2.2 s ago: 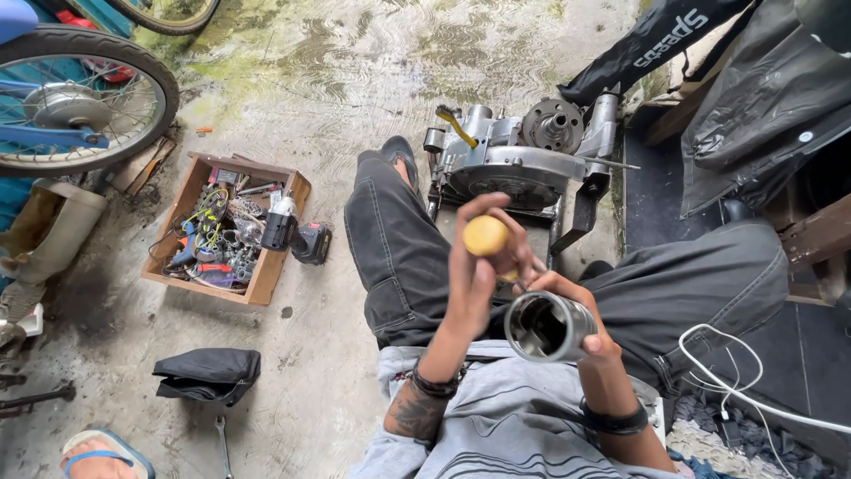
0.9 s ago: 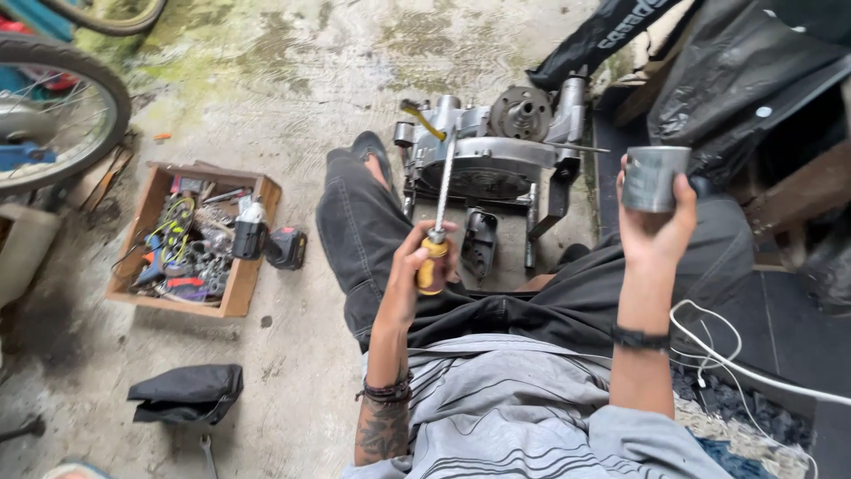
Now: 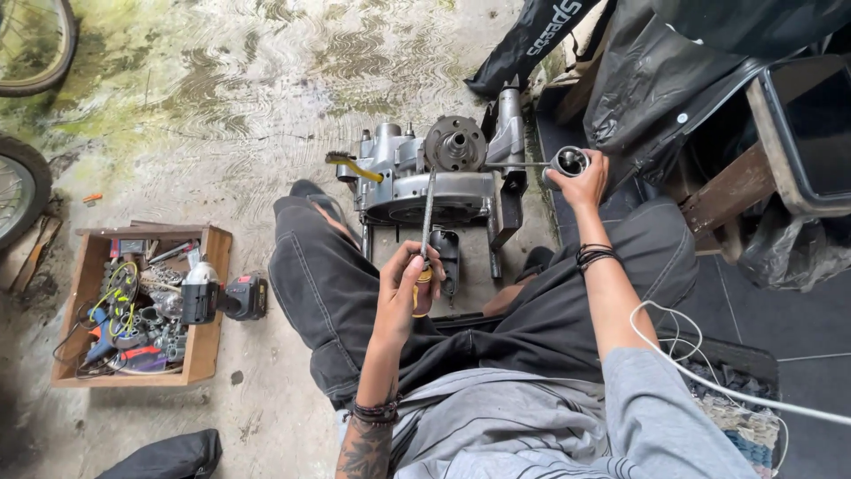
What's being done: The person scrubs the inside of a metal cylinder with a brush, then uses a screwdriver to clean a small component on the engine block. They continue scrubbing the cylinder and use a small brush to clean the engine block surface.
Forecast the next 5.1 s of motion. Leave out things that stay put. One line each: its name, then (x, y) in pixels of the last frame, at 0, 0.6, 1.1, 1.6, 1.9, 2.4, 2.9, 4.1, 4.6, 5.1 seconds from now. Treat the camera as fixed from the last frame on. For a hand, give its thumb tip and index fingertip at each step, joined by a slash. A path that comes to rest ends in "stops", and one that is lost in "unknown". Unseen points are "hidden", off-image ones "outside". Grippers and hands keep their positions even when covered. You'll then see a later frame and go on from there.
screwdriver with yellow and brown handle: (425, 250) (445, 166) (440, 151) (434, 143) (436, 127) (437, 113) (440, 116) (460, 129) (494, 133) (465, 96)
hollow metal cylinder (piston): (566, 166) (562, 169) (546, 174) (533, 178) (529, 172) (519, 126) stops
left hand: (419, 255)/(437, 258) (437, 169)/(453, 177) (435, 149)/(449, 156) (432, 145)/(446, 152) (436, 127)/(448, 133) (434, 104)/(450, 113) (430, 101)/(437, 106) (431, 94)/(392, 59) (479, 142)/(477, 153) (457, 120)/(472, 139)
right hand: (550, 174)/(583, 151) (564, 147)/(579, 165) (545, 152)/(570, 168) (535, 155)/(557, 169) (527, 150)/(548, 166) (451, 167)/(438, 115) (451, 137)/(447, 110) (480, 118)/(461, 128) (499, 87)/(515, 111) (474, 85)/(450, 91)

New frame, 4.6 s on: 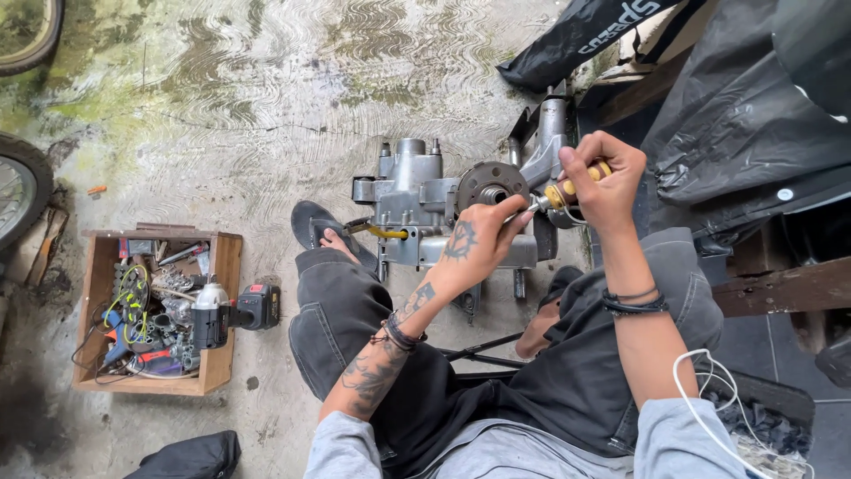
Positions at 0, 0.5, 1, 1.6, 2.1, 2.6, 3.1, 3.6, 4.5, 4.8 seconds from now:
screwdriver with yellow and brown handle: (547, 201) (516, 159) (500, 181) (486, 171) (484, 173) (477, 185) (469, 195) (458, 183) (512, 178) (523, 180)
left hand: (529, 213)/(525, 222) (505, 189)/(520, 208) (486, 161)/(478, 112) (472, 158)/(457, 119) (469, 154)/(449, 125) (469, 151)/(456, 157) (460, 157)/(453, 166) (428, 147)/(426, 154) (459, 181)/(486, 151) (474, 189)/(493, 155)
right hand: (558, 145)/(575, 174) (531, 152)/(498, 150) (504, 187)/(491, 201) (496, 181)/(495, 207) (500, 185)/(504, 206) (494, 193)/(507, 213) (487, 205)/(494, 227) (515, 199)/(515, 229) (550, 167)/(545, 166) (524, 191)/(524, 173)

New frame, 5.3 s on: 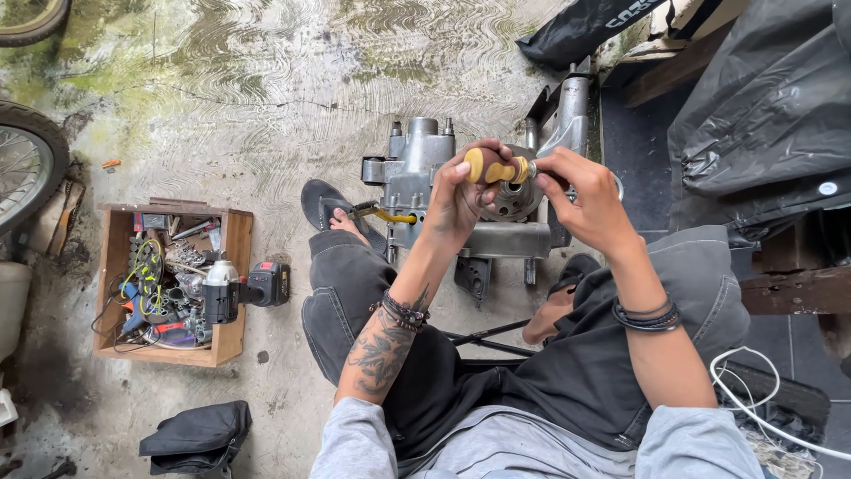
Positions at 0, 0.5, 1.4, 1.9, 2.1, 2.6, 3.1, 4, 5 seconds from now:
screwdriver with yellow and brown handle: (523, 170) (516, 169) (486, 159) (491, 161) (495, 158) (489, 164) (482, 159) (524, 174) (530, 190)
left hand: (465, 159)/(494, 142) (488, 160)/(481, 132) (444, 137)/(450, 118) (453, 139)/(452, 128) (453, 140)/(457, 122) (456, 144)/(459, 119) (450, 138)/(450, 116) (509, 191)/(517, 172) (521, 187)/(541, 190)
right hand: (531, 178)/(527, 171) (531, 174)/(532, 183) (533, 175)/(528, 172) (542, 169)/(537, 173) (545, 169)/(538, 173) (527, 180)/(518, 193) (512, 178)/(504, 193) (599, 128)/(582, 132) (547, 158)/(546, 145)

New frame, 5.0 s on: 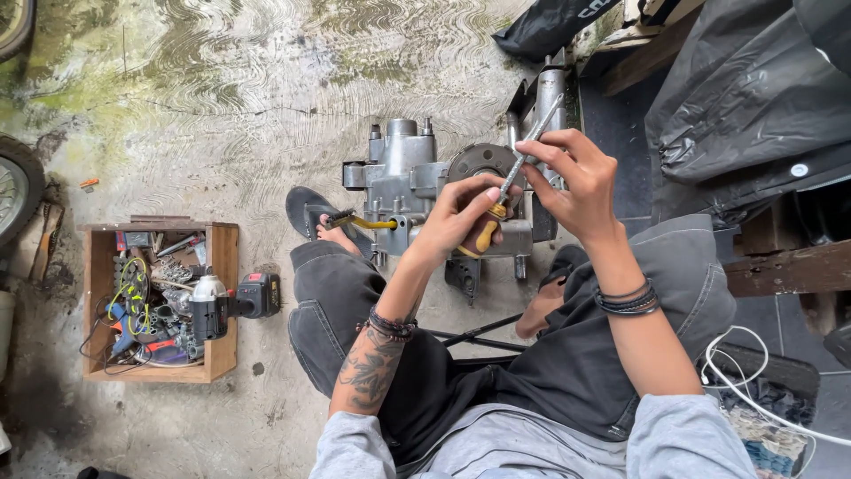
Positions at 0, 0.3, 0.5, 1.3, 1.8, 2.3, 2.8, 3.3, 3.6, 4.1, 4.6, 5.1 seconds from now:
screwdriver with yellow and brown handle: (507, 190) (510, 190) (519, 184) (657, 170) (657, 176) (684, 161) (697, 156) (675, 150) (667, 158) (563, 248) (502, 243) (493, 238)
hollow metal cylinder (piston): (583, 185) (583, 185) (583, 185) (583, 185) (611, 187) (636, 186) (652, 170) (594, 133) (471, 158) (451, 195) (444, 218) (430, 217)
left hand: (497, 188)/(518, 190) (509, 205)/(514, 189) (530, 198)/(517, 173) (577, 213)/(581, 154) (592, 212)/(602, 162) (625, 211)/(635, 160) (642, 191)/(642, 131) (613, 160)/(569, 80) (495, 174)/(472, 112) (481, 205)/(471, 156) (477, 225)/(465, 185) (477, 224)/(457, 187)
right hand: (522, 157)/(519, 145) (544, 154)/(538, 131) (536, 166)/(536, 125) (652, 167)/(664, 139) (651, 176)/(659, 153) (686, 157)/(669, 152) (707, 152)/(688, 143) (673, 175)/(666, 122) (690, 157)/(640, 139) (545, 267)/(527, 224) (482, 242)/(478, 225) (474, 228)/(479, 230)

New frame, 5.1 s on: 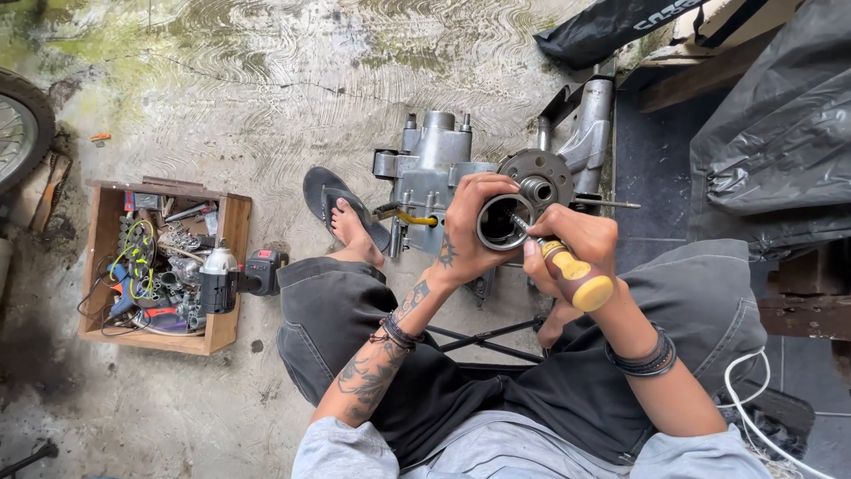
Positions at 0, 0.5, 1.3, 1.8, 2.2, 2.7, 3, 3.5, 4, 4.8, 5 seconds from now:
screwdriver with yellow and brown handle: (549, 249) (547, 262) (582, 291) (576, 290) (583, 292) (602, 280) (611, 271) (602, 285) (606, 246) (620, 256) (614, 275)
hollow metal cylinder (piston): (504, 222) (503, 221) (526, 253) (524, 249) (529, 255) stops
left hand: (528, 231)/(516, 191) (536, 234)/(513, 190) (552, 264)/(542, 222) (554, 263)/(539, 216) (557, 261)/(541, 222) (557, 250)/(547, 222) (555, 250)/(545, 220) (551, 247)/(542, 217) (556, 254)/(543, 214) stops
right hand: (532, 236)/(533, 238) (528, 250)/(532, 253) (555, 282)/(558, 278) (550, 281)/(556, 279) (557, 286)/(562, 285) (577, 270)/(576, 270) (584, 243)/(585, 275) (574, 250)/(577, 287) (674, 280)/(605, 235) (647, 255)/(609, 272) (635, 302)/(597, 287)

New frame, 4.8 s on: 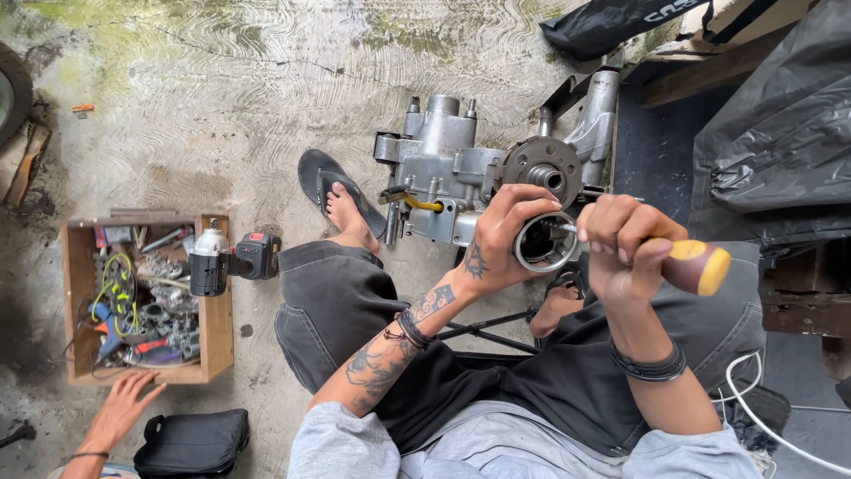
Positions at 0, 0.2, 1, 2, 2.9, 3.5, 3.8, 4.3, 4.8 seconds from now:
screwdriver with yellow and brown handle: (636, 249) (630, 268) (618, 271) (624, 276) (610, 285) (610, 274) (596, 306) (615, 297) (602, 286)
right hand: (667, 249)/(622, 265) (654, 296)/(609, 280) (630, 269)/(600, 288) (656, 275)/(613, 293) (611, 279)/(588, 296) (597, 262)/(586, 292) (582, 299)/(571, 317) (606, 287)/(593, 311) (572, 264)/(584, 296)

